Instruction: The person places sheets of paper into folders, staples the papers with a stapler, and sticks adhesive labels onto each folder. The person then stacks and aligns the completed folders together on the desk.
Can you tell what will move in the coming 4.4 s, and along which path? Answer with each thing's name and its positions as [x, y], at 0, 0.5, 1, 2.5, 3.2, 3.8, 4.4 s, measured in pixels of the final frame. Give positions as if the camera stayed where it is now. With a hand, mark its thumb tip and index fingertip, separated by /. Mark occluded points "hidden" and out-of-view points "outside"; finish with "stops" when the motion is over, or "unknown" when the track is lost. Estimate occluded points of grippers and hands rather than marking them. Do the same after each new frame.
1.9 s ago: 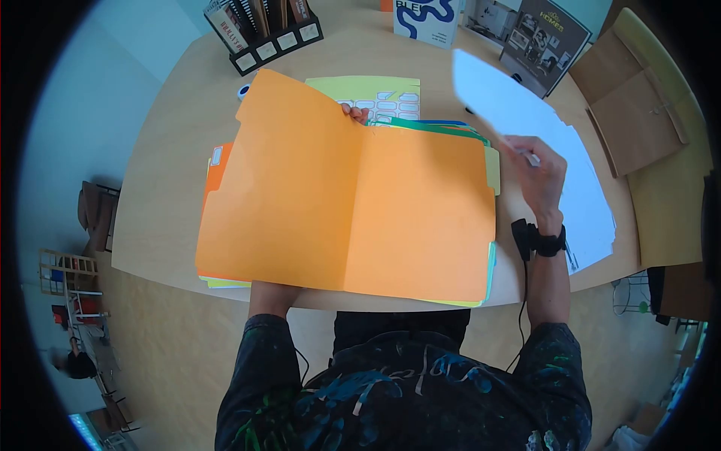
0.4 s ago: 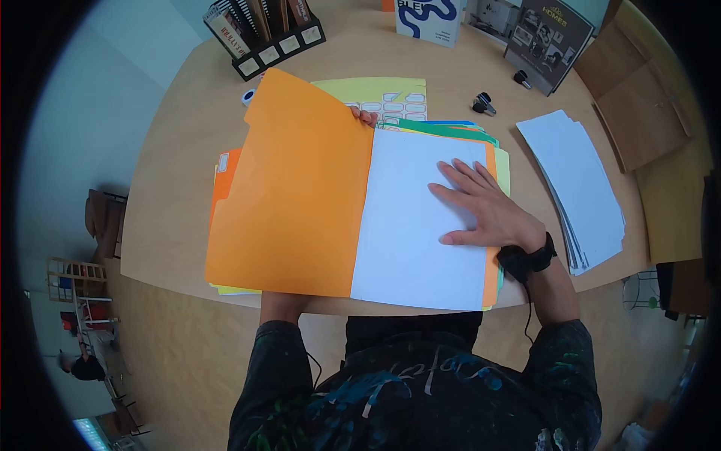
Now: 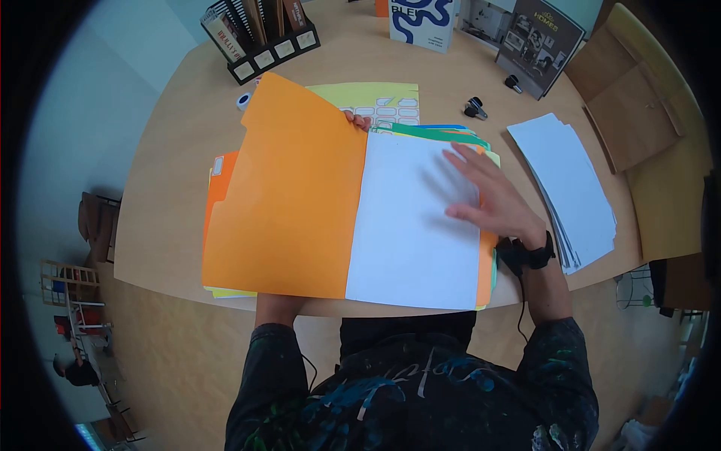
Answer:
orange folder: [347, 209] [347, 208] [348, 209] [348, 209] [431, 222] [427, 222] [433, 220]
small black stapler: [475, 109] [476, 105] [403, 112] [480, 109] stops
left hand: [315, 260]/[303, 242] [312, 264]/[300, 245] [315, 262]/[304, 242] [366, 132]/[354, 122] [389, 140]/[384, 134] [379, 141]/[382, 134] [381, 137]/[383, 131]
right hand: [453, 215]/[449, 163] [468, 109]/[481, 97] [395, 125]/[401, 107] [454, 224]/[438, 183] [475, 199]/[468, 176] [419, 114]/[416, 97] [385, 144]/[390, 124]

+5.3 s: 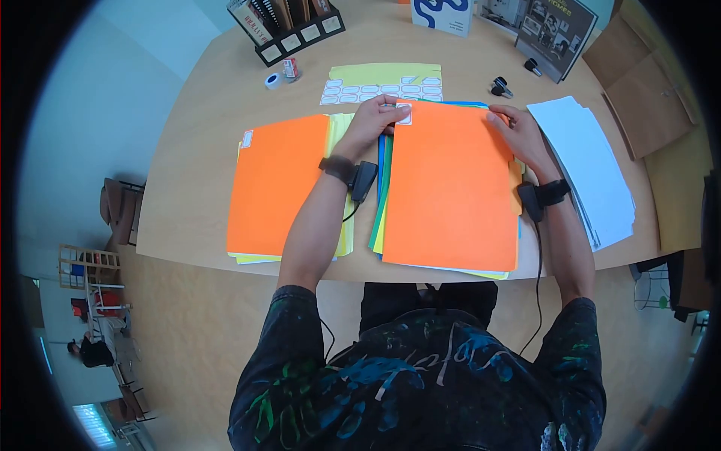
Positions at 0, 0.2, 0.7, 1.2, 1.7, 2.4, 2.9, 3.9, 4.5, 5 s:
orange folder: [454, 185] [454, 188] [359, 155] [286, 185] [243, 177] stops
yellow folder: [380, 235] [380, 235] [380, 235] [380, 235] [448, 190] [454, 189] [452, 188] [386, 186] [384, 187] [368, 186]
white paper sheets: hidden hidden hidden hidden hidden hidden hidden [585, 165] [534, 97] [444, 178]
left hand: [409, 108]/[404, 106] [410, 109]/[406, 109] [288, 89]/[294, 88] [246, 134]/[244, 132] [413, 119]/[386, 108] [401, 107]/[396, 98] [407, 111]/[413, 104] [367, 111]/[376, 109] [344, 236]/[336, 227] [339, 242]/[330, 229]
right hand: [490, 114]/[493, 107] [490, 120]/[492, 111] [493, 120]/[492, 116] [489, 129]/[493, 117] [489, 131]/[493, 118] [498, 124]/[495, 113] [502, 115]/[501, 105] [542, 123]/[547, 123] [539, 109]/[541, 102] [487, 233]/[475, 219]

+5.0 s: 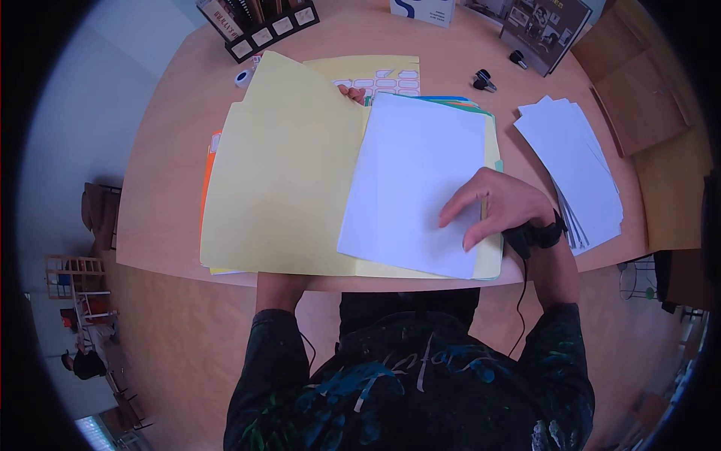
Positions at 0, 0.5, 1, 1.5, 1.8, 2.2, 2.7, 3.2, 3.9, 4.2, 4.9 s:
yellow folder: [341, 186] [345, 189] [349, 188] [349, 188] [349, 187] [349, 188] [349, 187] [349, 188] [361, 196] [444, 196] [432, 193]
white paper sheets: [417, 184] [417, 198] [424, 197] [424, 197] [424, 197] [424, 197] [424, 197] [424, 197] [431, 201] hidden hidden
small black stapler: [483, 81] [483, 81] [483, 81] [483, 77] [470, 68] [385, 93] [484, 74] [484, 81] stops
right hand: [464, 242]/[452, 227] [446, 229]/[424, 172] [452, 208]/[434, 154] [473, 81]/[487, 64] [458, 76]/[469, 66] [378, 110]/[385, 89] [471, 80]/[482, 68] [470, 82]/[483, 64] [459, 208]/[445, 158] [473, 207]/[463, 162] [457, 75]/[456, 60]

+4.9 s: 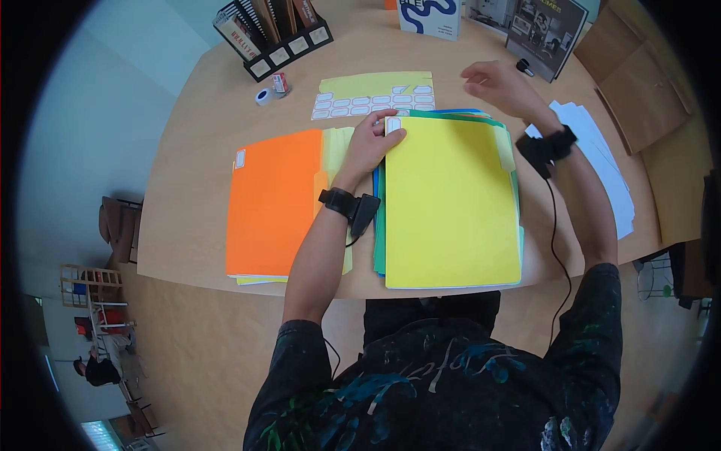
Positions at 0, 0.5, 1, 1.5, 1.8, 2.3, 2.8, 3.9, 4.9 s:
yellow folder: [453, 201] [447, 199] [454, 202] [446, 195] [442, 193] [277, 199] [281, 205] stops
green folder: [380, 231] [380, 231] [380, 231] [380, 231] [380, 231] [380, 231] [380, 231] [448, 200] [453, 202]
left hand: [404, 134]/[397, 113] [405, 136]/[398, 113] [404, 128]/[400, 118] [397, 120]/[393, 111] [362, 100]/[360, 91] [225, 153]/[228, 148] [280, 124]/[274, 121] [389, 120]/[381, 113] [407, 135]/[394, 123]
right hand: [469, 88]/[467, 74] [426, 104]/[422, 88] [406, 121]/[414, 112] [502, 106]/[497, 104] [500, 117]/[495, 113] [487, 138]/[492, 119] stops

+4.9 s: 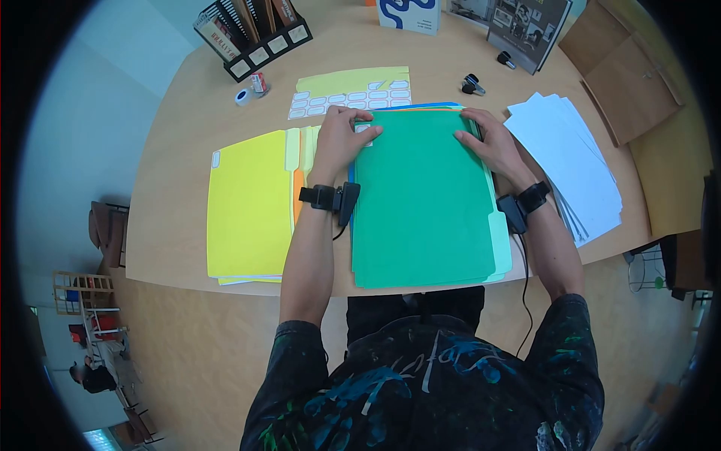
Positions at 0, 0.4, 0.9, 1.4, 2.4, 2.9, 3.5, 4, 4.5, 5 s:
green folder: [427, 197] [427, 198] [425, 197] [428, 197] [362, 200] stops
white paper sheets: hidden hidden hidden hidden [563, 164] [445, 132] [426, 190] [421, 200] stops
left hand: [381, 131]/[368, 119] [381, 130]/[366, 122] [384, 130]/[382, 116] [379, 118]/[379, 116] [346, 188]/[347, 181] [329, 253]/[324, 244] [325, 252]/[320, 244] [326, 248]/[319, 239] [332, 246]/[324, 235] [336, 242]/[329, 231]
right hand: [459, 134]/[466, 114] [458, 135]/[471, 120] [470, 113]/[477, 121] [484, 107]/[475, 118] [524, 126]/[530, 127] [480, 185]/[464, 173] [445, 212]/[430, 156] [443, 221]/[422, 170] [450, 177]/[444, 135] [462, 84]/[476, 75]

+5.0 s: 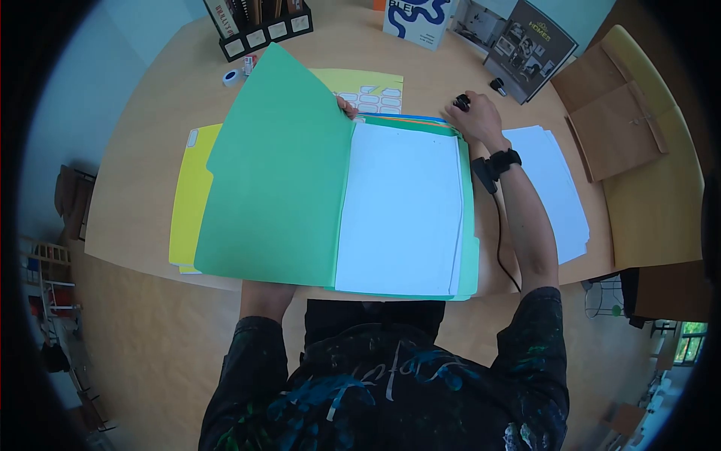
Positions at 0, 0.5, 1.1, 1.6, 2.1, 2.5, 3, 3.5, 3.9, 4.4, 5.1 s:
green folder: [338, 201] [337, 202] [338, 199] [339, 200] [340, 202] [340, 198] [408, 207] [410, 210] [412, 207] [407, 209] [408, 213]
small black stapler: [462, 104] [410, 96] [461, 93] [459, 98] stops
left hand: [309, 242]/[302, 229] [301, 248]/[296, 237] [315, 234]/[310, 221] [337, 205]/[334, 193] [351, 169]/[349, 157] [362, 131]/[361, 120] [372, 127]/[360, 121] [375, 126]/[371, 114] [372, 129]/[370, 110] [371, 129]/[370, 112] [363, 114]/[367, 114]
right hand: [455, 103]/[469, 96] [403, 108]/[409, 90] [446, 99]/[459, 90] [446, 103]/[458, 96] [447, 150]/[443, 131] [440, 196]/[434, 161] [447, 197]/[444, 170] [447, 208]/[442, 165] [472, 153]/[466, 125] [401, 102]/[395, 85] [364, 137]/[377, 110]

